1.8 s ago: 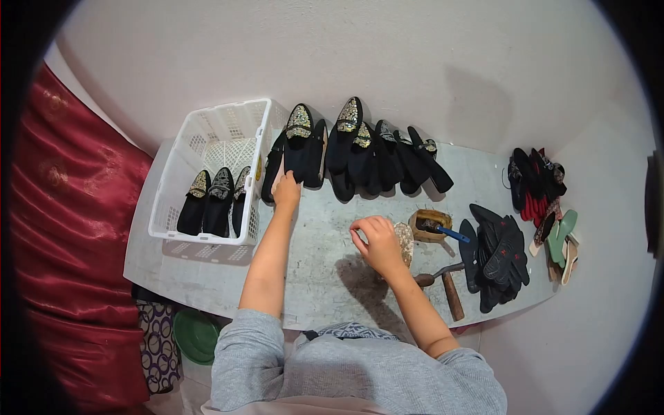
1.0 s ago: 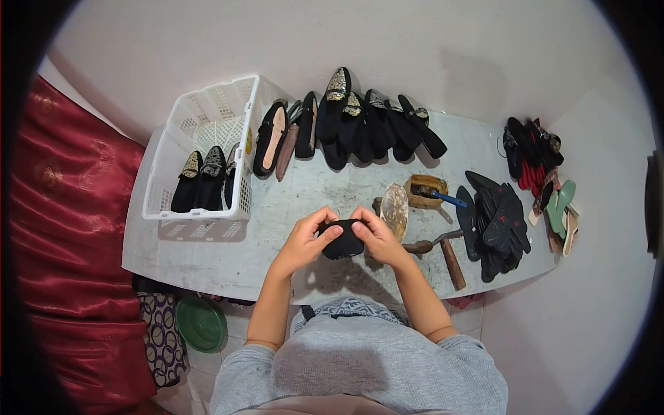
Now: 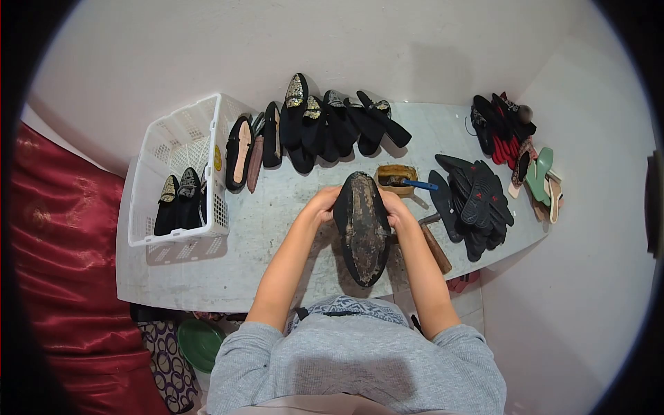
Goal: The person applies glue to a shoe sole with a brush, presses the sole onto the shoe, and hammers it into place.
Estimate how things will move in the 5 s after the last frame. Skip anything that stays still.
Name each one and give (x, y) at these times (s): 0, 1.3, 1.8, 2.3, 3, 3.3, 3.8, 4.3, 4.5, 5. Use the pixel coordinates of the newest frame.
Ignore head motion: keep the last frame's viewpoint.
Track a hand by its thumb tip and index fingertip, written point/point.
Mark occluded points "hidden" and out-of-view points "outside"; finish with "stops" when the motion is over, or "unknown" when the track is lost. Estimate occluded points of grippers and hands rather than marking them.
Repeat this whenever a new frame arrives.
left hand: (350, 185)/(356, 192) (344, 235)/(357, 229) (344, 239)/(362, 234) (343, 241)/(352, 228) (340, 238)/(352, 232) (339, 238)/(351, 236) (336, 245)/(328, 239) (410, 269)/(406, 259) (439, 256)/(434, 247) (453, 235)/(449, 227)
right hand: (368, 182)/(360, 193) (388, 229)/(362, 229) (388, 235)/(365, 233) (381, 237)/(366, 231) (379, 237)/(365, 229) (384, 239)/(371, 235) (386, 255)/(386, 247) (433, 265)/(442, 252) (459, 239)/(467, 223) (465, 218)/(467, 202)

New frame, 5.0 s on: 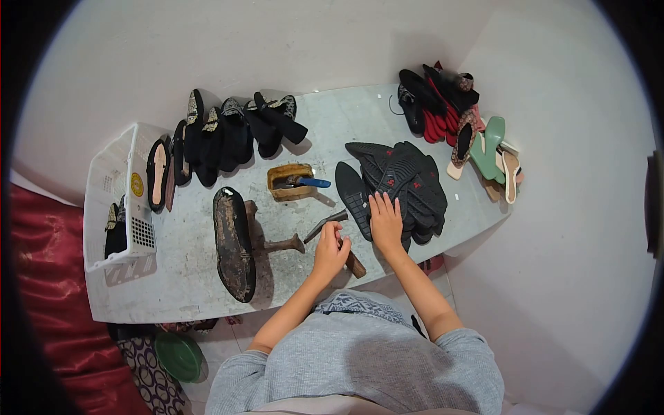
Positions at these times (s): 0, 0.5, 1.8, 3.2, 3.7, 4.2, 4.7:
black rubber sole: (396, 176) (401, 169) (288, 240) (296, 232) (294, 229) (290, 229) (284, 220)
blue-handled glue brush: (306, 182) (306, 182) (294, 178) (308, 200) (302, 219) (307, 237) (299, 233)
left hand: (346, 238)/(340, 229) (344, 223)/(345, 221) (259, 242)/(296, 231) (252, 233)/(301, 221) (252, 231)/(300, 219) (243, 230)/(291, 208) (236, 227)/(286, 202)
right hand: (373, 214)/(372, 195) (426, 190)/(429, 173) (292, 182)/(292, 173) (312, 227)/(301, 212) (311, 243)/(299, 228) (315, 258)/(305, 244) (307, 258)/(299, 243)

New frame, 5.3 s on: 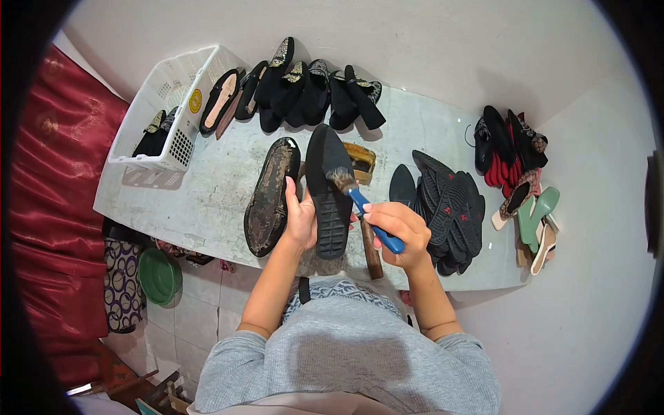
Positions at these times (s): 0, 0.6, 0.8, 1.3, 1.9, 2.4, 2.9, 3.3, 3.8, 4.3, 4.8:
blue-handled glue brush: (365, 209) (361, 221) (383, 206) (380, 203) (378, 209) (402, 189) (378, 218) (365, 219) (363, 200) (355, 204) (365, 219)
left hand: (284, 176)/(345, 172) (280, 174)/(336, 162) (281, 178)/(342, 176) (296, 175)/(346, 179) (294, 178)/(344, 181) (301, 181)/(349, 182) (303, 184)/(352, 194) (302, 181)/(350, 186) (305, 185)/(352, 193) (300, 178)/(349, 181) (299, 180)/(345, 181)
right hand: (367, 235)/(370, 216) (366, 248)/(366, 226) (383, 226)/(390, 209) (382, 227)/(388, 209) (386, 224)/(385, 210) (407, 203)/(410, 192) (380, 234)/(383, 217) (372, 238)/(373, 222) (367, 229)/(367, 209) (360, 232)/(357, 217) (373, 244)/(368, 225)

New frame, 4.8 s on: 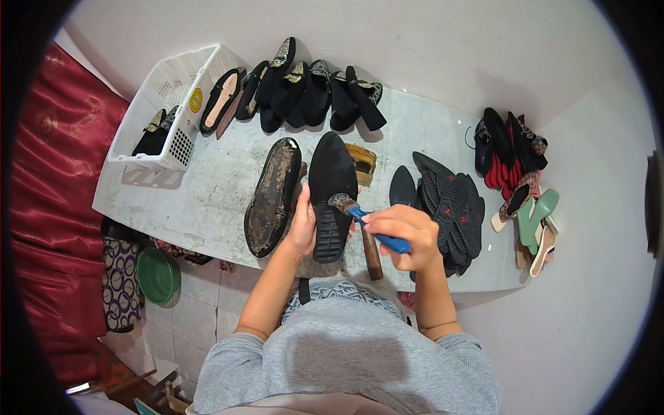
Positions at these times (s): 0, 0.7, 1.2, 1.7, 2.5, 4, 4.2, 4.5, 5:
blue-handled glue brush: (367, 221) (381, 189) (387, 201) (407, 162) (379, 186) (388, 182) (380, 181) (385, 185) (386, 191)
left hand: (301, 181)/(347, 183) (308, 184)/(359, 197) (310, 187)/(357, 198) (303, 185)/(354, 190) (309, 186)/(358, 199) (308, 186)/(355, 202) (308, 184)/(356, 201) (309, 185)/(356, 202) (304, 185)/(355, 196)
right hand: (374, 245)/(370, 226) (382, 216)/(384, 198) (391, 217)/(392, 199) (413, 180)/(415, 167) (382, 207)/(384, 193) (395, 208)/(395, 192) (384, 205)/(384, 190) (389, 208)/(391, 192) (397, 213)/(394, 198)

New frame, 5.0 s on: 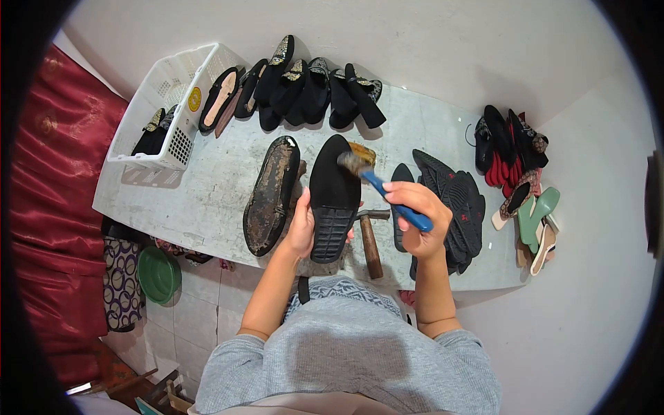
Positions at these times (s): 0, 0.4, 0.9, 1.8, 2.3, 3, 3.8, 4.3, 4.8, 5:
black rubber sole: (333, 197) (330, 194) (334, 190) (320, 178) (319, 185) (334, 184) (332, 183) (325, 178) (327, 176) (316, 164)
blue-handled glue brush: (384, 190) (382, 208) (356, 202) (352, 230) (356, 227) (357, 219) (363, 224) (365, 242) (383, 219) (366, 217)
left hand: (302, 183)/(353, 194) (301, 182)/(351, 191) (301, 180)/(349, 176) (292, 172)/(335, 159) (290, 177)/(332, 163) (304, 178)/(347, 166) (306, 175)/(345, 166) (295, 168)/(342, 158) (302, 166)/(338, 148) (295, 165)/(332, 144)
right hand: (395, 213)/(392, 197) (384, 233)/(383, 215) (358, 233)/(358, 216) (350, 228)/(360, 220) (356, 223)/(362, 214) (359, 226)/(364, 220) (368, 224)/(372, 216) (370, 240)/(371, 235) (406, 217)/(399, 211) (374, 218)/(375, 211)

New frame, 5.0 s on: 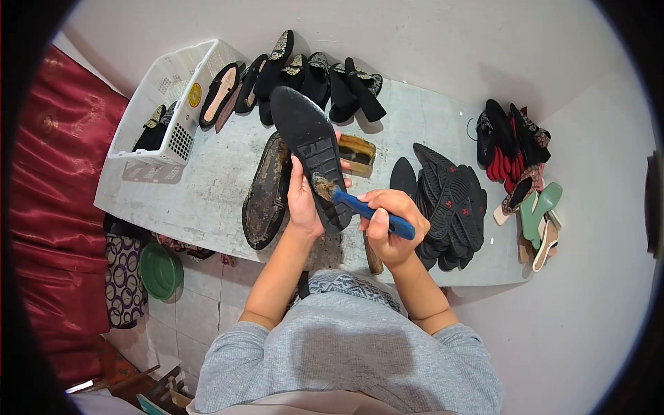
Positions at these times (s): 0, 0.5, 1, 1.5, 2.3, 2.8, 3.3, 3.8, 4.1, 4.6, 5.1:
black rubber sole: (313, 155) (313, 152) (312, 155) (313, 154) (305, 159) (308, 163) (340, 167) (326, 161) (338, 167) (346, 174) (316, 160)
blue-handled glue brush: (362, 206) (363, 219) (365, 218) (370, 230) (367, 241) (384, 227) (379, 229) (350, 235) (373, 212) (367, 191) (364, 233)
left hand: (292, 156)/(329, 135) (290, 149)/(330, 127) (285, 152)/(321, 126) (283, 152)/(316, 124) (276, 151)/(304, 122) (279, 150)/(311, 125) (309, 159)/(364, 154) (300, 158)/(350, 155) (307, 168)/(358, 171) (314, 173)/(356, 179) (291, 155)/(336, 152)
right hand: (370, 208)/(371, 200) (369, 215)/(369, 209) (372, 217)/(371, 209) (374, 233)/(377, 228) (372, 247)/(373, 245) (389, 222)/(389, 220) (372, 230)/(381, 222) (351, 241)/(348, 237) (375, 204)/(377, 200) (373, 197)/(371, 193) (364, 230)/(363, 226)

